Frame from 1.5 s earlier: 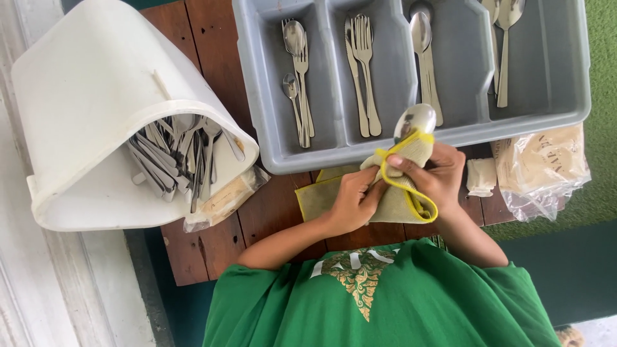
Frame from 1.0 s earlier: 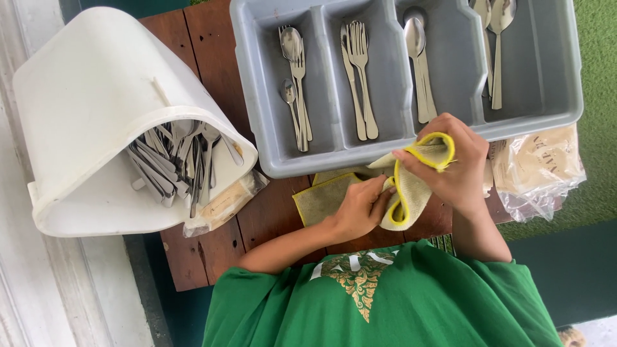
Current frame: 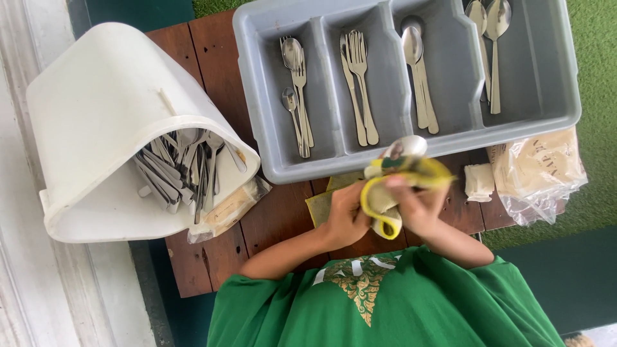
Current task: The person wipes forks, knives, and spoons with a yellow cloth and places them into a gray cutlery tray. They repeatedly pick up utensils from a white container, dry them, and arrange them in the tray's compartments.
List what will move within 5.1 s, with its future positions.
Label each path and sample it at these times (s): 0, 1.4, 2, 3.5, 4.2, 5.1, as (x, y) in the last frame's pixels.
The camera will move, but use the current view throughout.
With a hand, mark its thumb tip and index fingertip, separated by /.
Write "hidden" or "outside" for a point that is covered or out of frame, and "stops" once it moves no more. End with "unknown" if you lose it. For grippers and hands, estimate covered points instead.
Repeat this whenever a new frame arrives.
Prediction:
yellow-edged cloth: (386, 196) (397, 212) (408, 211) (357, 186) (349, 180) (307, 228)
steel spoon: (393, 164) (417, 134) (459, 123) (312, 99) (294, 87) (294, 87)
left hand: (379, 194)/(380, 204) (382, 198)/(378, 219) (402, 210)/(400, 218) (342, 217)/(333, 221) (319, 192)/(319, 192) (289, 255)/(289, 253)
right hand: (405, 172)/(399, 182) (392, 191)/(383, 187) (413, 175)/(416, 178) (335, 153)/(345, 163) (335, 137)/(346, 149) (293, 221)/(300, 214)

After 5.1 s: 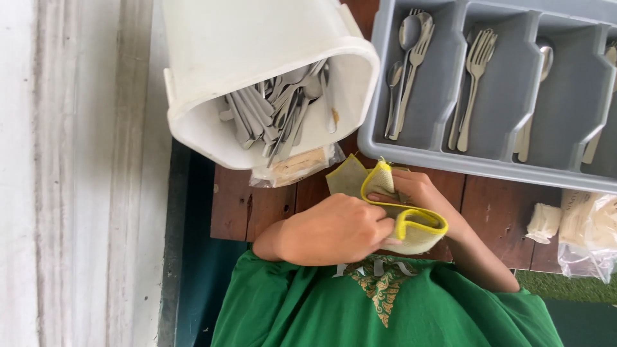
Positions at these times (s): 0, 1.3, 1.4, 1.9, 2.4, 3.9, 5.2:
yellow-edged cloth: (395, 212) (354, 198) (357, 204) (387, 232) (452, 233) (458, 218) (454, 192)
steel spoon: hidden (282, 130) (279, 139) (422, 162) (533, 196) (461, 183) (451, 178)
left hand: (381, 233)/(375, 231) (321, 206)/(326, 213) (323, 204)/(330, 209) (373, 238)/(386, 228) (455, 222)/(446, 195) (439, 240)/(437, 237) (437, 227)/(439, 230)
right hand: (373, 201)/(380, 196) (297, 145)/(289, 128) (312, 163)/(294, 148) (402, 227)/(394, 221) (468, 226)/(467, 218) (460, 213)/(515, 177) (470, 166)/(473, 156)

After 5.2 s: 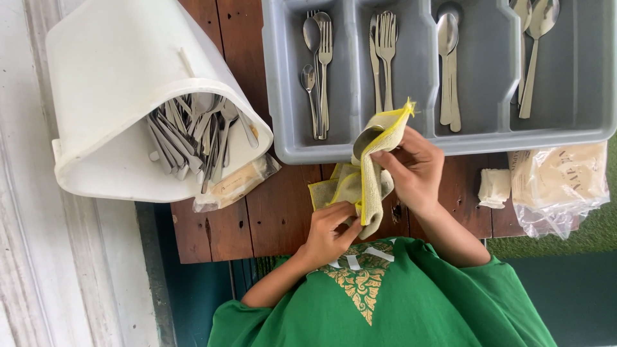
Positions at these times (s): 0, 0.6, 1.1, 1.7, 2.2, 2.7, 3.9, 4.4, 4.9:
yellow-edged cloth: (368, 178) (362, 193) (368, 197) (363, 200) (369, 198) (369, 200) (361, 194) (382, 184) (372, 189)
steel spoon: (362, 166) (364, 191) (370, 194) (367, 195) (371, 195) (372, 195) (367, 192) (395, 150) (379, 145)
left hand: (363, 215)/(366, 218) (351, 206)/(360, 212) (361, 209)/(365, 225) (360, 211)/(368, 222) (364, 202)/(367, 223) (363, 204)/(365, 223) (355, 198)/(361, 214) (360, 200)/(371, 208) (358, 195)/(370, 195)
right hand: (373, 151)/(373, 141) (360, 169)/(367, 168) (372, 173)/(378, 170) (362, 172)/(365, 166) (374, 165)/(379, 167) (376, 165)/(382, 168) (375, 160)/(369, 171) (398, 136)/(393, 142) (370, 161)/(375, 173)

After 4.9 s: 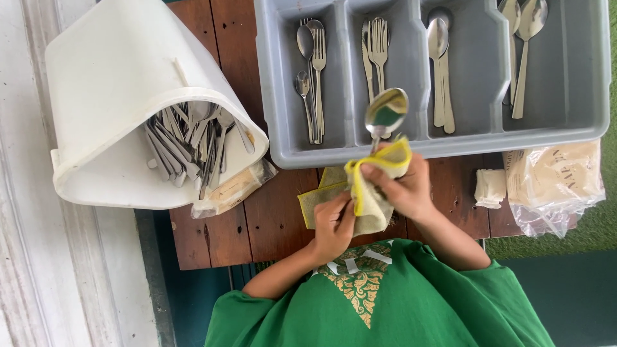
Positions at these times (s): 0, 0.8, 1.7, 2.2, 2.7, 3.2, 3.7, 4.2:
yellow-edged cloth: (368, 193) (371, 203) (371, 197) (370, 200) (381, 202) (353, 208) (383, 201) (378, 200)
steel spoon: (374, 149) (369, 157) (366, 176) (375, 194) (385, 200) (358, 181) (404, 166) (393, 138)
left hand: (355, 199)/(367, 199) (358, 209)/(367, 219) (356, 205)/(367, 214) (356, 219)/(366, 216) (363, 219)/(374, 218) (355, 216)/(360, 217) (368, 219)/(377, 227) (369, 207)/(376, 214)
right hand: (365, 164)/(370, 177) (359, 185)/(367, 191) (377, 173)/(378, 173) (384, 168)/(393, 179) (412, 173)/(397, 187) (361, 196)/(362, 199) (403, 171)/(399, 176) (385, 175)/(372, 173)

